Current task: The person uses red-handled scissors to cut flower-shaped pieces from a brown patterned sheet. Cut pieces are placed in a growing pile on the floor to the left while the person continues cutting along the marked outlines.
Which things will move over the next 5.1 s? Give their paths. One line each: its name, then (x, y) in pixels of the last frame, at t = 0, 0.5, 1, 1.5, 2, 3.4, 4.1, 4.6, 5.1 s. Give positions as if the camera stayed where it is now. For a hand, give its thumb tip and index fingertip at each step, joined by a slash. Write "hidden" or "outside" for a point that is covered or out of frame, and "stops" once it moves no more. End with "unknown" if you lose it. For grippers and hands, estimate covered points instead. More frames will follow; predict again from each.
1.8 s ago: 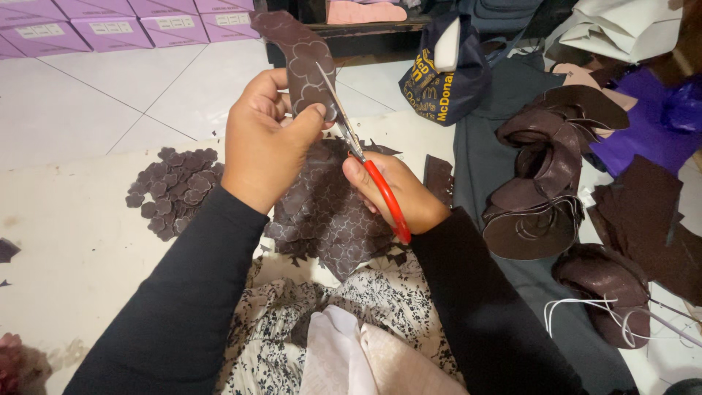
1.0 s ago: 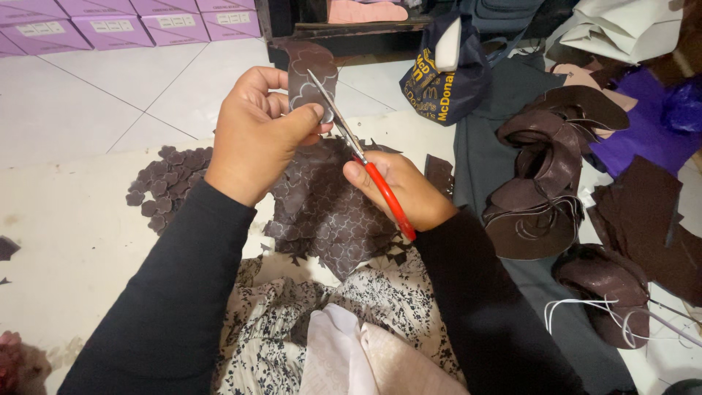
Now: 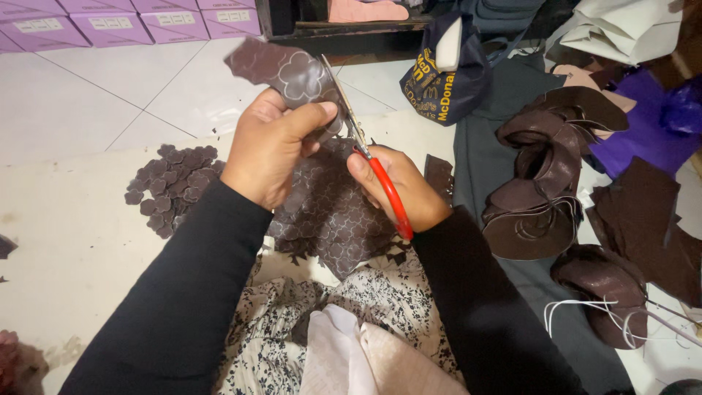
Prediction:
brown strip with flower outlines: (287, 77) (288, 86) (296, 81) (293, 59) (307, 60) (331, 59) (332, 65) (342, 64) (335, 79)
left hand: (327, 109)/(321, 99) (330, 102)/(321, 103) (321, 98)/(318, 83) (317, 102)/(314, 76) (320, 110)/(317, 52) (322, 99)/(331, 102) (320, 98)/(324, 92) (329, 98)/(338, 92) (322, 104)/(334, 95)
right hand: (354, 158)/(362, 183) (340, 155)/(336, 173) (347, 152)/(355, 184) (350, 166)/(348, 190) (351, 166)/(349, 191) (352, 159)/(358, 187) (346, 158)/(358, 184) (351, 155)/(359, 182) (351, 161)/(357, 182)

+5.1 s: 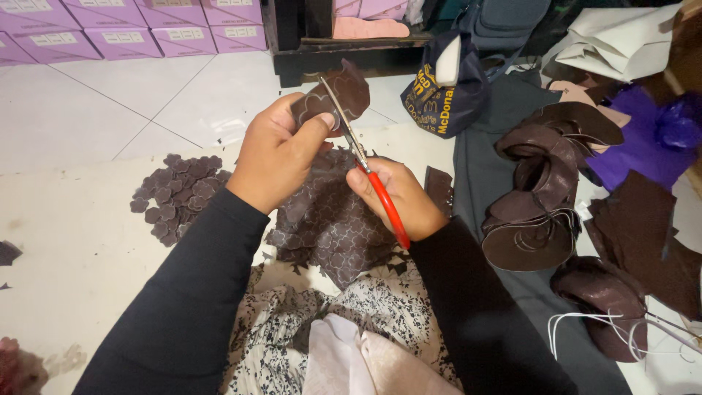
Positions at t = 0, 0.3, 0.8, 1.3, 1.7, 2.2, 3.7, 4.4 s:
brown strip with flower outlines: (338, 95) (336, 99) (344, 106) (351, 100) (352, 106) (354, 103) (350, 96) (341, 104)
left hand: (326, 119)/(337, 110) (324, 118)/(335, 112) (327, 121)/(330, 123) (332, 120)/(337, 127) (331, 124)/(339, 133) (333, 128)/(345, 137) (331, 123)/(344, 129) (334, 131)/(340, 127)

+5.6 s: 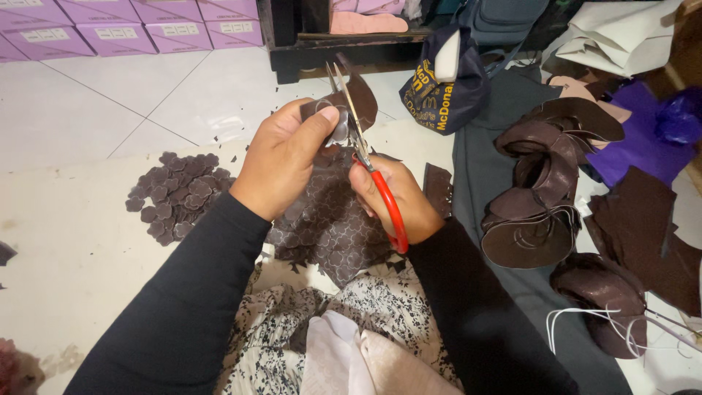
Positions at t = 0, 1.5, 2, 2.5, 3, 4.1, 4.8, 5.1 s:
brown flower cutout: hidden (319, 105) (314, 109) (314, 106) (317, 112) (322, 116) (331, 131) (332, 129)
left hand: (329, 113)/(344, 117) (324, 116)/(338, 121) (316, 121)/(333, 126) (305, 122)/(330, 125) (321, 122)/(325, 142) (326, 126)/(338, 140) (332, 133)/(342, 142) (333, 129)/(345, 139)
right hand: (355, 168)/(359, 193) (353, 169)/(361, 196) (357, 178)/(371, 202) (349, 178)/(358, 198) (353, 183)/(362, 204) (353, 181)/(359, 198) (357, 177)/(357, 195) (358, 171)/(368, 197)

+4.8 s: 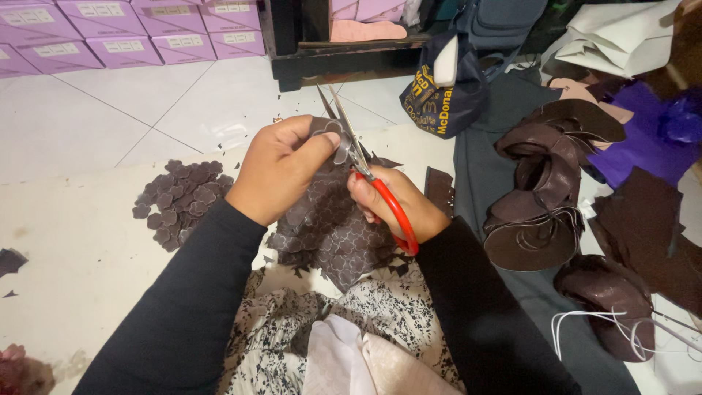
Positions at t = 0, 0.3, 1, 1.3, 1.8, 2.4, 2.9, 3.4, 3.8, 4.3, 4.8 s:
red-handled scissors: (367, 176) (369, 172) (370, 176) (365, 176) (365, 177) (365, 178) (368, 175) (368, 175) (366, 173) (374, 164) (385, 149)
brown flower cutout: (330, 137) (332, 136) (332, 140) (327, 140) (326, 138) (326, 138) (323, 133) (321, 134) (326, 130) (326, 132) (345, 152)
left hand: (332, 139)/(342, 148) (333, 135)/(344, 145) (332, 139)/(333, 157) (329, 131)/(336, 150) (327, 131)/(329, 154) (328, 132)/(326, 154) (326, 131)/(317, 156) (322, 131)/(330, 145) (332, 136)/(338, 141) (331, 139)/(332, 135) (343, 163)/(342, 143)
right hand: (356, 182)/(357, 200) (358, 176)/(368, 202) (356, 179)/(370, 205) (351, 185)/(361, 203) (350, 187)/(359, 203) (349, 192)/(360, 203) (355, 183)/(367, 204) (353, 181)/(365, 204) (352, 183)/(359, 200) (361, 171)/(363, 191) (354, 165)/(358, 158)

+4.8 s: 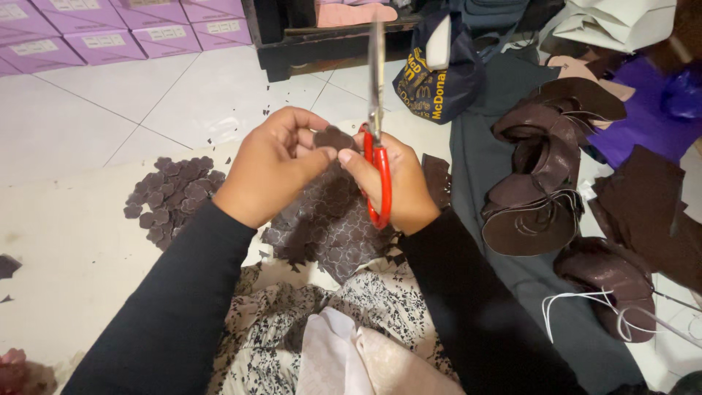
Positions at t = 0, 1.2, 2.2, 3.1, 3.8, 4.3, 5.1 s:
red-handled scissors: (375, 136) (338, 158) (342, 156) (348, 159) stops
brown flower cutout: (333, 142) (305, 92) (304, 90) (297, 93) (309, 105) (309, 105) (317, 114)
left hand: (331, 153)/(329, 132) (301, 97)/(302, 113) (302, 97)/(304, 111) (295, 98)/(291, 115) (306, 108)/(306, 107) (307, 108)/(305, 107) (316, 111)/(314, 117)
right hand: (343, 154)/(348, 147) (322, 161)/(328, 183) (328, 153)/(329, 184) (334, 163)/(351, 190) (340, 167)/(351, 191) (338, 168)/(345, 189) (338, 161)/(349, 187)

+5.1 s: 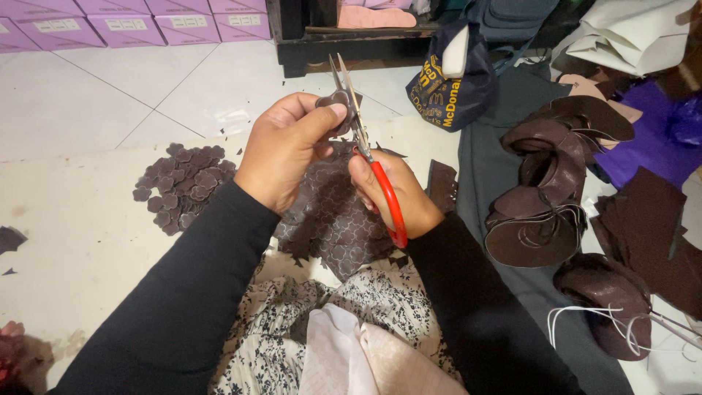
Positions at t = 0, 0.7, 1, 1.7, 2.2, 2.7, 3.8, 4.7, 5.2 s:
red-handled scissors: (369, 158) (365, 158) (367, 156) (364, 159) (365, 164) (384, 141) (402, 142) (427, 150) (432, 126)
brown flower cutout: (338, 112) (340, 112) (340, 112) (336, 116) (316, 117) (303, 127) hidden hidden hidden
left hand: (337, 109)/(334, 114) (338, 112)/(330, 121) (338, 111)/(331, 122) (332, 106)/(333, 110) (321, 113)/(319, 117) (314, 124)/(313, 116) (310, 186)/(293, 187) (331, 229)/(332, 229) (357, 136)/(355, 132)
right hand: (355, 160)/(362, 187) (352, 158)/(352, 186) (354, 154)/(356, 185) (350, 161)/(354, 187) (349, 169)/(366, 196) (368, 144)/(374, 173) (377, 145)/(385, 175) (402, 151)/(417, 183) (407, 135)/(407, 151)

